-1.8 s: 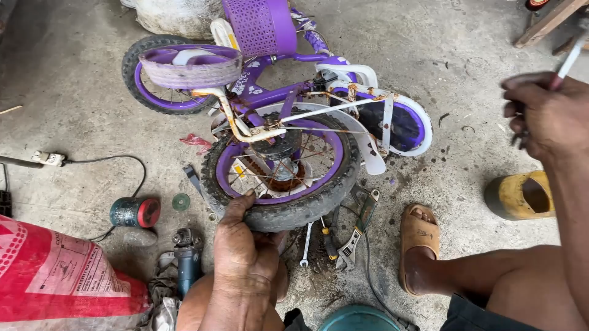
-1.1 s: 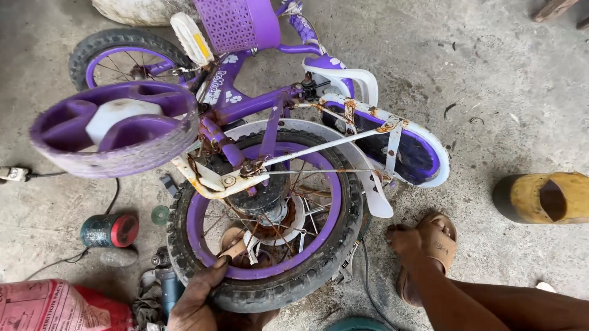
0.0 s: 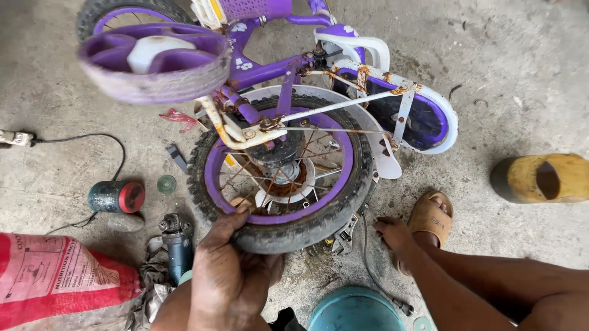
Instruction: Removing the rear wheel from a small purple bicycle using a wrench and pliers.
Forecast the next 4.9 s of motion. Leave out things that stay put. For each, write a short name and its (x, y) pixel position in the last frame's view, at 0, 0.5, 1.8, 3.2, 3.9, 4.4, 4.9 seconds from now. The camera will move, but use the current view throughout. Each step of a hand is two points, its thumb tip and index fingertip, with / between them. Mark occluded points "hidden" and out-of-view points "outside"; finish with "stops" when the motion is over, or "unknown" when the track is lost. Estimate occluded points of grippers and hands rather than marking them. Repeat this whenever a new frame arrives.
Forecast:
small purple bicycle: (271, 92) (250, 95) (246, 98) (241, 98) (239, 93) (234, 94) (242, 94)
red-handled combination wrench: hidden (489, 93) (327, 136) (314, 108) (329, 89) (330, 74) (328, 78)
purple training wheel with white bracket: (170, 75) (200, 60) (215, 61) (222, 80) (200, 74) (189, 71) (187, 73)
left hand: (247, 211)/(244, 198) (259, 199)/(254, 200) (268, 196)/(261, 205) (269, 205)/(264, 204) (263, 204)/(256, 202) (260, 204)/(250, 196) (263, 198)/(260, 206)
right hand: (375, 225)/(374, 221) (467, 105)/(463, 102) (334, 142)/(328, 128) (330, 125)/(325, 116) (328, 108)/(335, 82) (325, 97)/(338, 75) (324, 104)/(335, 81)

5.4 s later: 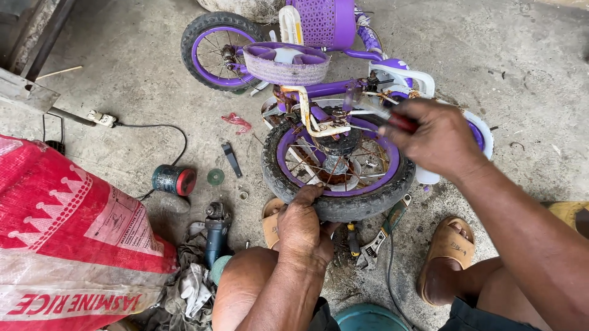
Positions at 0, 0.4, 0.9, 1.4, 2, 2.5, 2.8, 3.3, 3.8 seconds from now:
small purple bicycle: (324, 97) (321, 97) (313, 93) (323, 96) (329, 97) (333, 108) (344, 119) (344, 130) (342, 131)
red-handled combination wrench: (390, 117) (367, 119) (370, 118) (382, 120) (368, 128) (371, 142) (387, 169) (375, 190) (375, 189)
purple training wheel with white bracket: (288, 75) (280, 74) (278, 70) (285, 74) (287, 81) (307, 117) (340, 160) (317, 207) (323, 204)
left hand: (325, 179)/(315, 196) (327, 178)/(316, 190) (325, 178)/(315, 189) (320, 185)/(317, 188) (326, 182)/(318, 196) (335, 198)/(328, 205) (349, 226)/(341, 220) (339, 234)/(333, 229) (352, 211)/(318, 203)
right hand: (385, 135)/(387, 121) (370, 122)/(375, 107) (375, 119)/(375, 99) (383, 132)/(390, 105) (375, 142)/(373, 107) (379, 152)/(380, 139) (393, 185)/(390, 176) (387, 205)/(380, 184) (386, 204)/(381, 187)

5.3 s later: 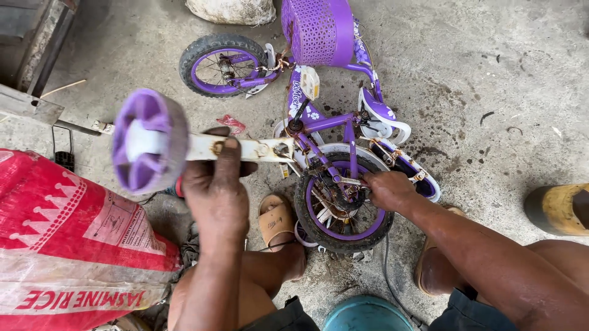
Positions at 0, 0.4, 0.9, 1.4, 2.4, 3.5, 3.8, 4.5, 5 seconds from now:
small purple bicycle: (324, 127) (323, 126) (327, 129) (328, 132) (332, 115) (330, 126) (329, 125) (329, 110) (317, 75)
red-handled combination wrench: (361, 183) (362, 187) (388, 158) (429, 196) (470, 214) (491, 130) (412, 161) (401, 148) (388, 162)
purple training wheel with white bracket: (175, 144) (250, 139) (309, 131) (374, 157) (461, 177) (450, 188) stops
left hand: (231, 141)/(228, 131) (293, 140)/(294, 144) (328, 157)/(327, 147) (385, 191)/(382, 176) (342, 180)/(338, 160) (304, 221)/(308, 221) (296, 214)/(313, 206) (306, 198)/(308, 189) (310, 165)/(301, 156)
right hand: (373, 198)/(368, 183) (375, 200)/(369, 182) (386, 169)/(387, 163) (412, 203)/(407, 205) (457, 214)/(453, 217) (474, 151)/(469, 145) (409, 171)/(406, 166) (398, 160)/(400, 157) (380, 168)/(381, 173)

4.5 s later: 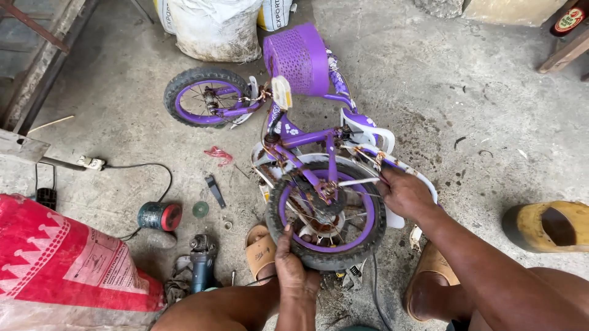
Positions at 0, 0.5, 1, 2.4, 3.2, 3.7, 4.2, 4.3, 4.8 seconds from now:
small purple bicycle: (308, 143) (295, 114) (335, 143) (324, 154) (323, 160) (318, 154) (330, 156) (334, 157) (335, 155)
red-handled combination wrench: (379, 175) (368, 188) (377, 215) (373, 216) (387, 214) (371, 216) (377, 218) (377, 216) (372, 215)
left hand: (290, 227)/(293, 217) (289, 196)/(282, 187) (358, 216)/(340, 209) (340, 222)/(321, 214) (355, 213)/(339, 211) (349, 210)/(334, 207) (359, 217)/(343, 212) (361, 217)/(345, 213) (364, 217)/(344, 213)
right hand: (377, 186)/(379, 183) (361, 194)/(362, 199) (376, 231)/(370, 220) (375, 228)/(368, 217) (383, 229)/(378, 221) (366, 226)/(369, 218) (374, 228)/(370, 222) (374, 225)/(371, 218) (363, 233)/(363, 223)

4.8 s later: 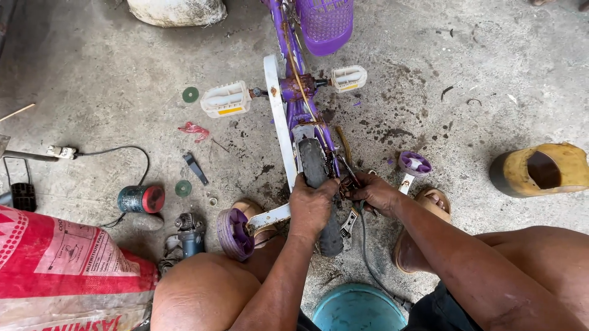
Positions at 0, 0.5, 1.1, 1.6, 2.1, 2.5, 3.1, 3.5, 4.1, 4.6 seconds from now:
red-handled combination wrench: (354, 177) (361, 177) (361, 173) (376, 174) (482, 201) (435, 165) (358, 179) (357, 174) (396, 156) (418, 146)
small metal axle plate with hole: hidden hidden hidden (364, 185) (466, 241) (424, 173) hidden hidden (385, 163) (403, 159)
left hand: (340, 180)/(322, 178) (339, 181)/(322, 179) (333, 183)/(315, 180) (328, 178)/(313, 178) (335, 175)/(323, 179) (338, 179)/(319, 176) (346, 180)/(325, 177) stops
right hand: (346, 196)/(346, 186) (352, 195)/(353, 188) (354, 193)/(354, 185) (367, 194)/(367, 180) (486, 252)/(453, 221) (424, 176)/(411, 161) (352, 193)/(350, 187) (352, 182)/(352, 180) (401, 162)/(373, 151) (409, 161)/(398, 150)

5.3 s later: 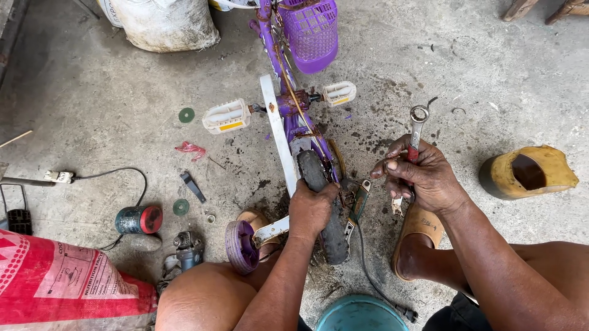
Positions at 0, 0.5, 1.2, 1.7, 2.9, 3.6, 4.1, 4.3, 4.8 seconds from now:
small purple bicycle: (299, 127) (300, 129) (300, 123) (296, 125) (305, 125) (302, 128) (289, 132) stops
red-handled combination wrench: (413, 152) (415, 167) (393, 211) hidden (390, 213) (390, 213) (390, 213) (390, 213) hidden
left hand: (340, 185)/(319, 188) (339, 187)/(318, 190) (338, 188)/(321, 191) (333, 191)/(319, 195) (324, 171)/(302, 169) (297, 168)/(281, 173) (279, 180)/(272, 189) (283, 178)/(277, 190) (285, 177)/(277, 184)
right hand: (387, 166)/(392, 156) (405, 174)/(404, 179) (393, 208)/(396, 211) (386, 220)/(388, 223) (319, 253)/(336, 213) (314, 257)/(330, 217) (349, 219)/(341, 209) (345, 211)/(337, 199) (342, 203)/(340, 200)

